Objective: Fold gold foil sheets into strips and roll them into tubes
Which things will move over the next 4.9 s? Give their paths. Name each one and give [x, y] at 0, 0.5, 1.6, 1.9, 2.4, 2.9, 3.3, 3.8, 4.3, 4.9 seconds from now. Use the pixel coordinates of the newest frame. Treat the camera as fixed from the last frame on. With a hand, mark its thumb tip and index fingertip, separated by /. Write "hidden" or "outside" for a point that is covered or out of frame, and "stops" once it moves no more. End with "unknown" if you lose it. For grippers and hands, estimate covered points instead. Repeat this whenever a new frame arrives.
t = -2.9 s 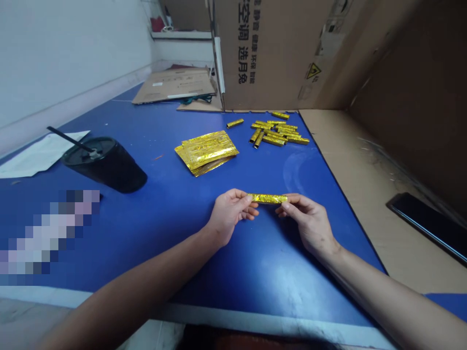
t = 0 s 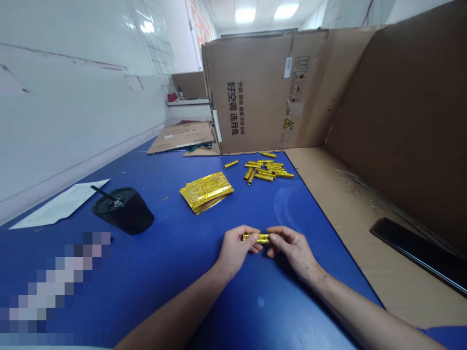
rolled gold foil tube: [258, 237] [262, 235] [259, 181] stops
gold foil sheet with tan paper backing: [207, 189] [207, 189] [207, 189] [207, 189] [207, 189] [209, 188] [210, 189] [213, 188] [208, 190] [258, 243]
left hand: [263, 234]/[260, 234] [255, 226]/[253, 231] [251, 223]/[252, 229] [251, 224]/[252, 229] [251, 223]/[250, 229] [252, 224]/[250, 230] [252, 224]/[249, 230] [251, 224]/[249, 231] [253, 225]/[250, 231] [291, 295]/[302, 300]
right hand: [270, 235]/[266, 236] [272, 231]/[268, 233] [254, 187]/[258, 175] [229, 199]/[223, 189] [227, 196]/[224, 196] [223, 199]/[220, 201] [222, 199]/[218, 199] [220, 201]/[220, 204] [219, 200]/[217, 202] [264, 218]/[274, 225]

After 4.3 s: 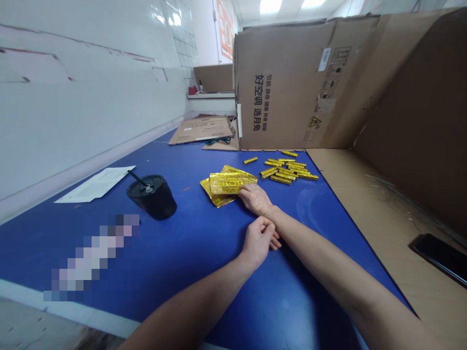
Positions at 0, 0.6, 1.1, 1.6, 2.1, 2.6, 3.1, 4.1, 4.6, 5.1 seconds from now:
gold foil sheet with tan paper backing: [231, 184] [291, 242] [299, 257] [296, 253] [295, 250] [293, 249] [293, 251] [290, 250] stops
left hand: [277, 223]/[273, 229] [326, 301]/[336, 308] [315, 299]/[308, 258] [313, 305]/[306, 254] [291, 283]/[300, 254] [270, 248]/[276, 251] [269, 245]/[276, 245] [266, 244]/[267, 243] [266, 244]/[267, 243] [266, 241]/[267, 232]
right hand: [239, 194]/[237, 196] [290, 218]/[301, 226] [293, 228]/[287, 221] [314, 285]/[298, 250] [322, 271]/[301, 255] [313, 259]/[306, 265] [312, 252]/[301, 253] [310, 249]/[306, 254] [310, 248]/[307, 254] [310, 246]/[311, 253]

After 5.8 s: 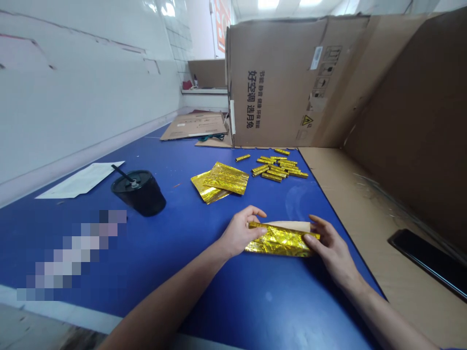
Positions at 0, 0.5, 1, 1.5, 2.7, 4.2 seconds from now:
gold foil sheet with tan paper backing: [281, 240] [286, 244] [284, 244] [282, 247] [278, 246] [273, 233]
left hand: [268, 230]/[266, 219] [269, 229]/[265, 207] [256, 221]/[259, 210] [256, 222]/[262, 211] [303, 306]/[297, 253] [307, 295]/[290, 240]
right hand: [307, 235]/[308, 220] [308, 236]/[316, 251] [305, 237]/[313, 256] [300, 239]/[301, 249] [299, 241]/[299, 246] [275, 253]/[274, 225]

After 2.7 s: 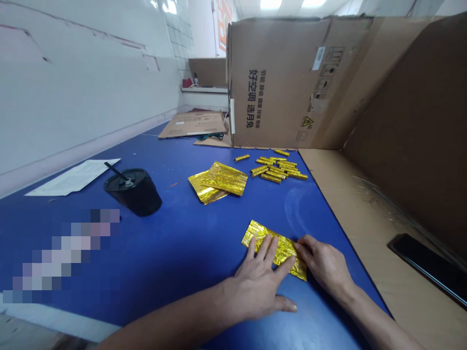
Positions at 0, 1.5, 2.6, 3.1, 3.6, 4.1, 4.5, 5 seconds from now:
gold foil sheet with tan paper backing: [276, 249] [272, 235] stops
left hand: [301, 312]/[295, 257] [306, 301]/[288, 243] [333, 270]/[310, 227] [289, 264]/[279, 225] [282, 267]/[275, 228] [283, 264]/[280, 227] [283, 267]/[274, 227] [295, 271]/[273, 226]
right hand: [298, 244]/[297, 249] [274, 256]/[272, 227] [283, 255]/[274, 228] [280, 249]/[279, 223] [272, 247]/[275, 219] [250, 243]/[250, 217] [270, 245]/[269, 218] [279, 247]/[277, 220]

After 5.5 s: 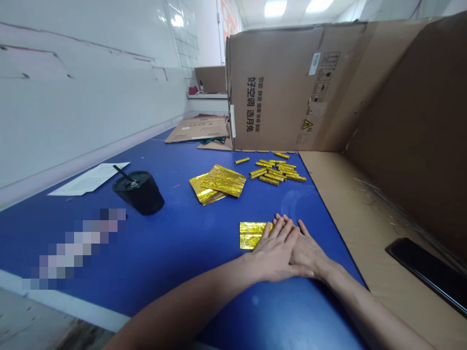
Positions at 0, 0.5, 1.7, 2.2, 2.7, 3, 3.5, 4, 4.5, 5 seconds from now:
left hand: [316, 277]/[299, 226] [273, 270]/[266, 229] [273, 270]/[266, 230] [255, 273]/[252, 234] [296, 278]/[283, 230] [267, 269]/[263, 232] [258, 255]/[246, 220] unknown

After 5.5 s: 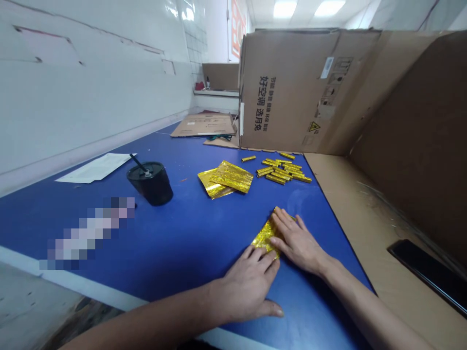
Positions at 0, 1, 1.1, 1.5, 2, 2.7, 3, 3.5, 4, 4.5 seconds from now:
gold foil sheet with tan paper backing: [269, 236] [279, 225] [279, 225] [278, 229] [278, 225] [276, 226] [272, 224] [273, 236] [270, 224] [267, 220]
left hand: [288, 318]/[282, 263] [303, 265]/[285, 221] [299, 267]/[285, 223] [280, 253]/[273, 219] [312, 268]/[300, 227] [268, 255]/[266, 227] [260, 236]/[264, 228] [251, 215]/[255, 220] [274, 228]/[273, 211] [279, 245]/[275, 217]
right hand: [270, 239]/[270, 216] [281, 227]/[282, 211] [281, 226]/[283, 211] [282, 244]/[288, 219] [285, 249]/[288, 226] [294, 239]/[289, 233] [294, 231]/[290, 231] [284, 224]/[286, 229] [280, 214]/[279, 218] [268, 233]/[268, 214]

